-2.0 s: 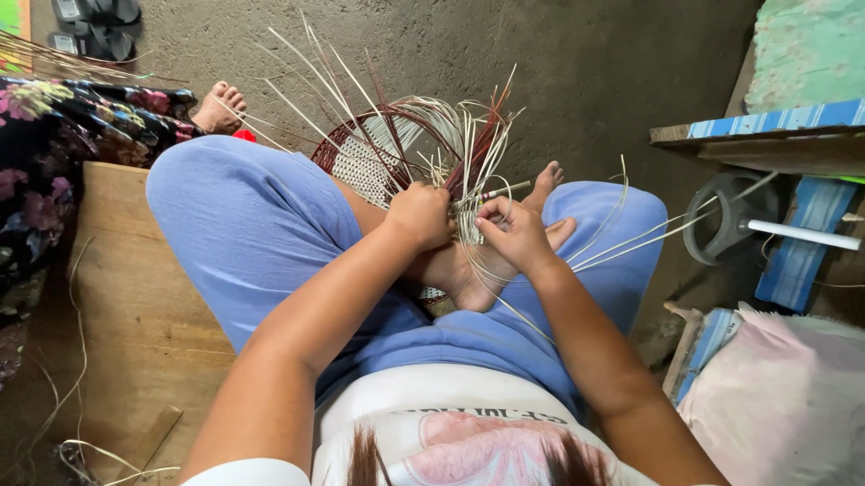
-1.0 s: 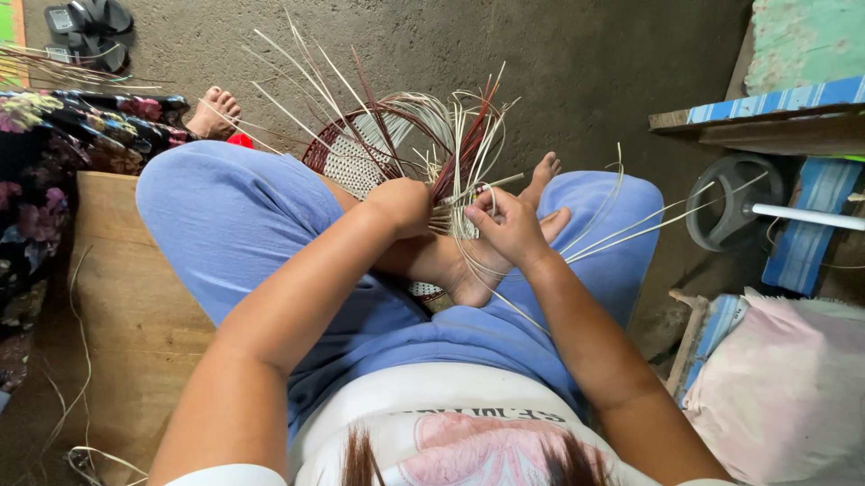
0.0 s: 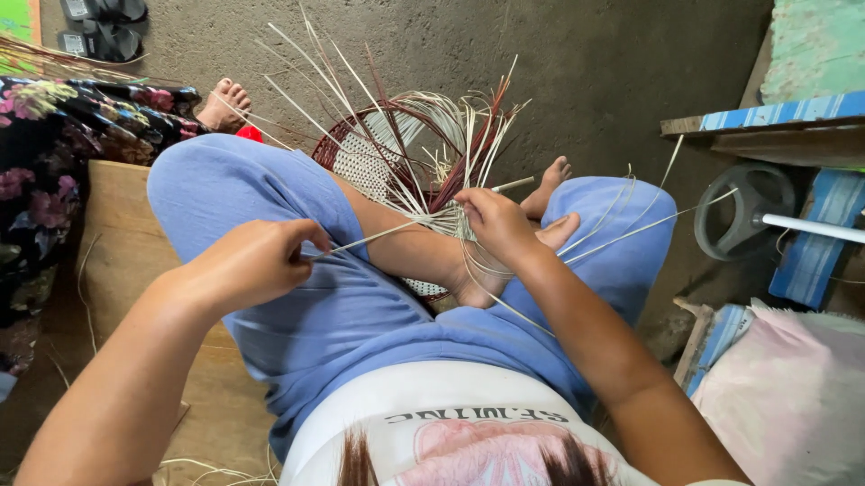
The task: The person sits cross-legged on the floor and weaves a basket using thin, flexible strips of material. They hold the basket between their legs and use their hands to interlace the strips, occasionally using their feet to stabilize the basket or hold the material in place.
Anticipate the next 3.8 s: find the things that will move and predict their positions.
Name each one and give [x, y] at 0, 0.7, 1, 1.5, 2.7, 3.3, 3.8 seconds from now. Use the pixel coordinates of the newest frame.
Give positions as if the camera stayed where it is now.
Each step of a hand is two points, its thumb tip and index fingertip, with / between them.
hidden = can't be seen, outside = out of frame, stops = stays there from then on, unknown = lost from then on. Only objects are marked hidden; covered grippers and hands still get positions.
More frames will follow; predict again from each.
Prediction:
partly woven white and maroon basket: [397, 165] [399, 163] [399, 164] [405, 164] [398, 166] [401, 180] [411, 180]
left hand: [307, 264]/[323, 252] [266, 267]/[280, 273] [270, 274]/[274, 284] [257, 182]/[241, 188] [112, 213]/[119, 212] [449, 229]/[450, 225] [464, 227]/[463, 213]
right hand: [466, 207]/[457, 198] [484, 195]/[563, 158] [476, 204]/[497, 216] [477, 196]/[482, 198] [476, 203]/[559, 152] [466, 249]/[472, 237] [478, 206]/[487, 203]

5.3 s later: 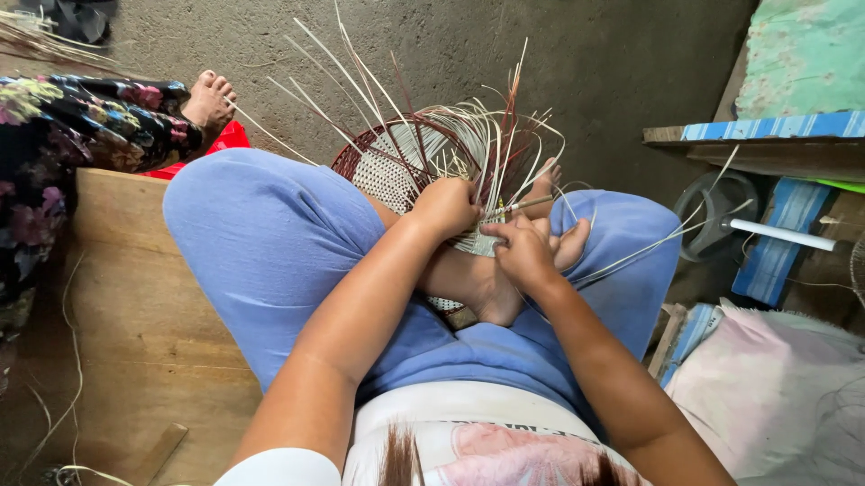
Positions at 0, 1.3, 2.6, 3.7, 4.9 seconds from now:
left hand: [476, 209]/[469, 210] [472, 204]/[463, 213] [517, 327]/[514, 322] [475, 216]/[474, 210] [467, 214]/[467, 197]
right hand: [497, 246]/[482, 231] [481, 231]/[490, 228] unknown

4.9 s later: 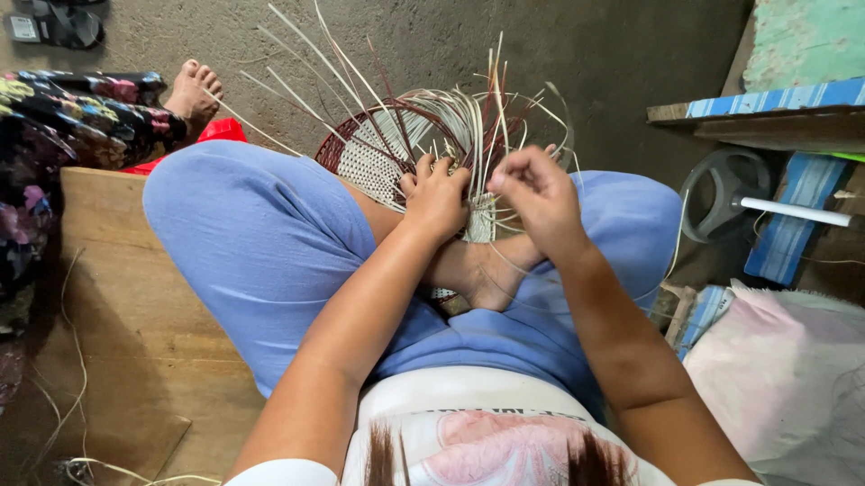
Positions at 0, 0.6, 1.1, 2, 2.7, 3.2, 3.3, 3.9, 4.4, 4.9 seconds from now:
right hand: [485, 186]/[486, 175] [484, 113]/[498, 116] [479, 192]/[488, 193] [488, 208]/[492, 202] [476, 187]/[487, 187] [494, 201]/[493, 196] [482, 229]/[494, 218] [492, 134]/[488, 135] [480, 242]/[488, 237] [488, 227]/[499, 228]

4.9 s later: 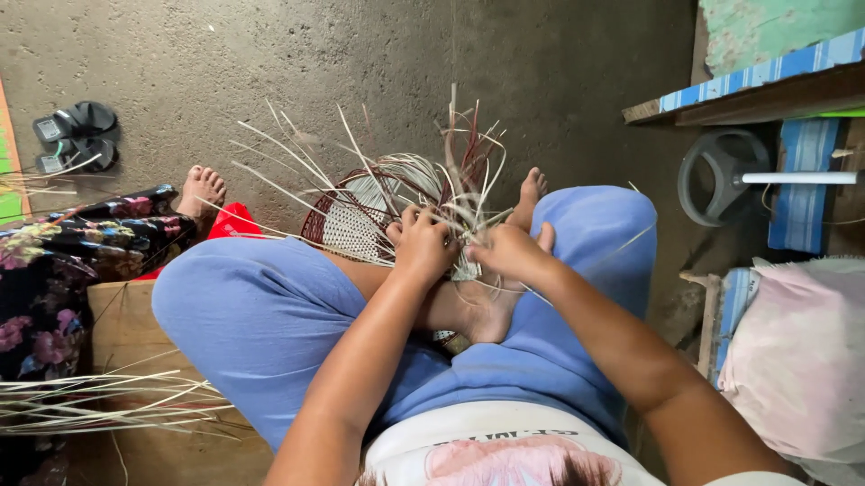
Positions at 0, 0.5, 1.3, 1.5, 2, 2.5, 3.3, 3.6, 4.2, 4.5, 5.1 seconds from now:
partly woven white and maroon basket: [384, 213] [384, 213] [382, 215] [382, 216] [382, 218] [376, 222] [395, 245] [377, 241] [369, 226] stops
left hand: [457, 242]/[451, 235] [454, 237]/[446, 237] [458, 243]/[449, 232] [459, 240]/[448, 228] [462, 237]/[452, 229] [448, 200]/[439, 188] [396, 189]/[388, 164] [497, 338]/[507, 291] [570, 441]/[604, 417] [465, 272]/[469, 254] [466, 289]/[464, 284]
right hand: [462, 256]/[474, 255] [469, 213]/[488, 210] [472, 240]/[473, 226] [467, 231]/[472, 231] [474, 166]/[490, 164] [469, 223]/[467, 214] [593, 312]/[593, 280] [684, 227]/[719, 183] [467, 243]/[480, 244] [477, 269]/[468, 250] [470, 267]/[468, 261]

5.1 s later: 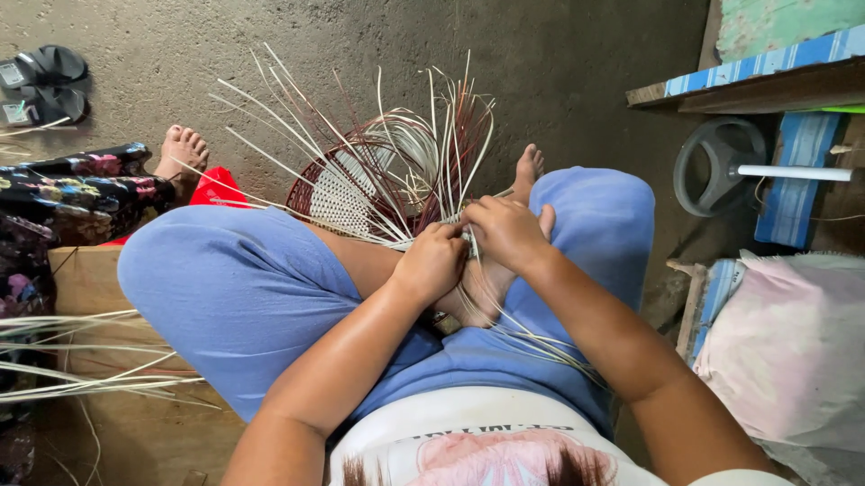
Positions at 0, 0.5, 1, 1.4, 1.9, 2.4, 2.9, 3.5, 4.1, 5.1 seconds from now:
partly woven white and maroon basket: [370, 182] [368, 184] [368, 182] [368, 182] [369, 182] [370, 181] [367, 181] [359, 177] [361, 171] [362, 163]
left hand: [465, 254]/[464, 249] [465, 254]/[467, 245] [464, 253]/[467, 242] [463, 253]/[465, 242] [465, 252]/[468, 243] [463, 251]/[469, 242] [464, 248]/[468, 245] [453, 218]/[460, 214] [457, 225]/[464, 217] [446, 200]/[441, 194]
right hand: [473, 229]/[472, 223] [483, 205]/[493, 202] [621, 133]/[624, 133] [492, 210]/[479, 203] [556, 163]/[557, 162] [636, 112]/[637, 112] [516, 197]/[524, 181] [481, 197]/[489, 178] [472, 196]/[475, 178] [462, 199]/[469, 176]

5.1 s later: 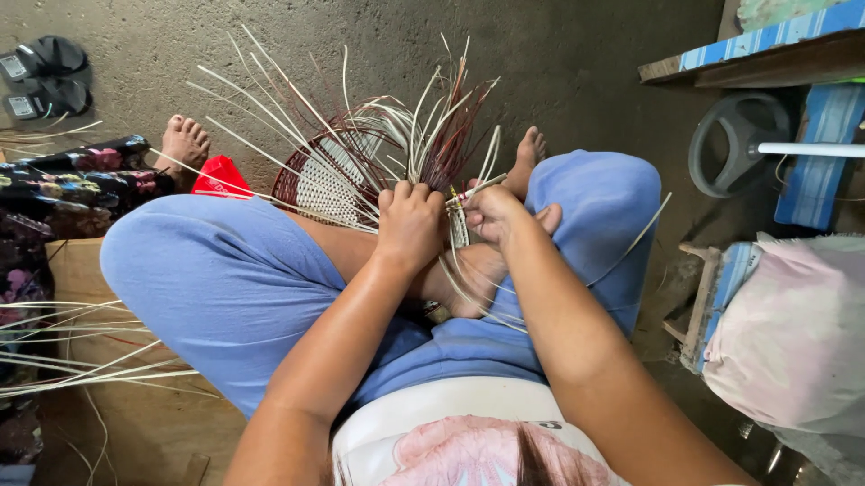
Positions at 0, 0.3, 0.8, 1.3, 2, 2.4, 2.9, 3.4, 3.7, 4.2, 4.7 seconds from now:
partly woven white and maroon basket: [357, 175] [357, 176] [360, 179] [365, 187] [391, 212] [385, 213] [388, 195] [377, 192] [379, 188] [370, 185] [368, 183]
left hand: [442, 215]/[436, 210] [444, 217]/[438, 211] [450, 217]/[446, 215] [454, 220]/[455, 217] [329, 270]/[327, 261] [337, 277]/[335, 269] [457, 239]/[455, 225] [455, 232]/[463, 223] [457, 238]/[466, 223] [444, 229]/[442, 215] [446, 224]/[444, 221]
right hand: [462, 208]/[470, 182] [460, 207]/[470, 182] [463, 213]/[464, 187] [526, 185]/[533, 171] [490, 224]/[487, 218] [484, 223]/[480, 221] [500, 229]/[490, 222] [504, 235]/[483, 226] [499, 228]/[480, 219] [475, 224]/[470, 223] [482, 220]/[484, 224]

